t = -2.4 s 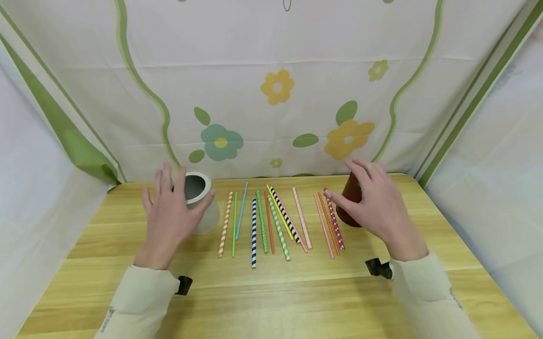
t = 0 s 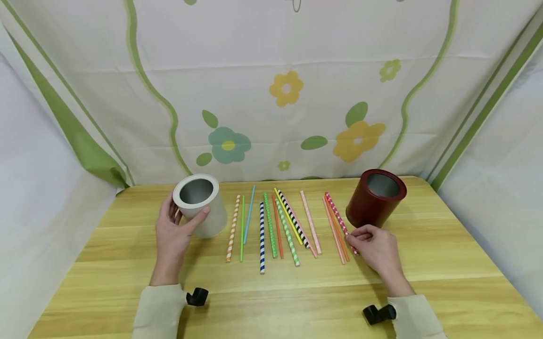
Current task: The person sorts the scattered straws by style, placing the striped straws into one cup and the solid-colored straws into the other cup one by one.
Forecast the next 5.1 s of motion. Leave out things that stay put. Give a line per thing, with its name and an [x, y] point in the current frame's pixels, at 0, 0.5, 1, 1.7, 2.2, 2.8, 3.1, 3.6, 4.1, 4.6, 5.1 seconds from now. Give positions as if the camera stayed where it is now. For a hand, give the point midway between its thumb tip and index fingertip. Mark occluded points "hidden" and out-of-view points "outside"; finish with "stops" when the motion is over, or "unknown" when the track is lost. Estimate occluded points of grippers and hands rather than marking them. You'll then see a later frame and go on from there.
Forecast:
dark pink polka-dot straw: [341, 223] [338, 220] [339, 219] [337, 213] [333, 209] [285, 195] [259, 192] [230, 193] [229, 198] [219, 192] [211, 192]
right hand: [351, 239] [350, 240] [352, 240] [351, 235] [347, 232] [309, 220] [286, 214] [259, 208] [249, 207] [236, 186] [216, 182]

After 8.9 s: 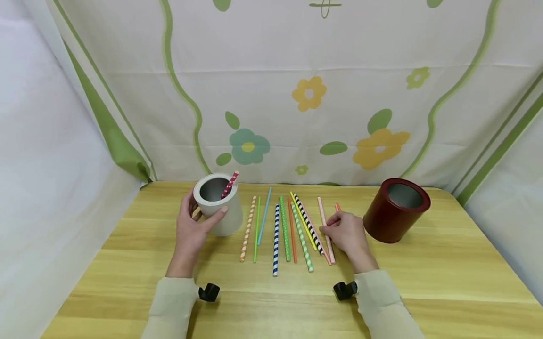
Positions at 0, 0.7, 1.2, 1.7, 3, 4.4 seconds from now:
pale pink patterned straw: [327, 230] [327, 231] [327, 232] [325, 228] [260, 162] [227, 174]
right hand: [326, 230] [326, 230] [326, 230] [326, 224] [261, 166] [227, 181]

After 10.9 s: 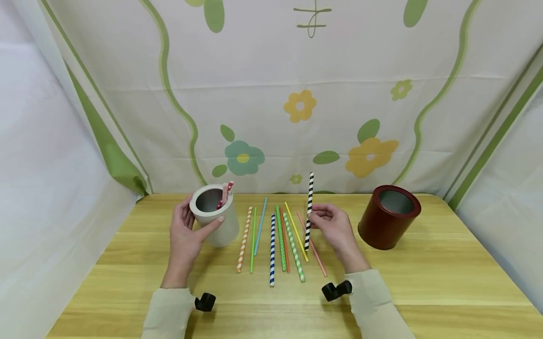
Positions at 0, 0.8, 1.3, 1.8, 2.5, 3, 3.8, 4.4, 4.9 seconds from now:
black and white striped straw: [309, 211] [305, 200] [275, 174] [244, 172] [226, 187] [224, 190] stops
right hand: [310, 213] [305, 205] [273, 181] [242, 175] [225, 192] [224, 192] stops

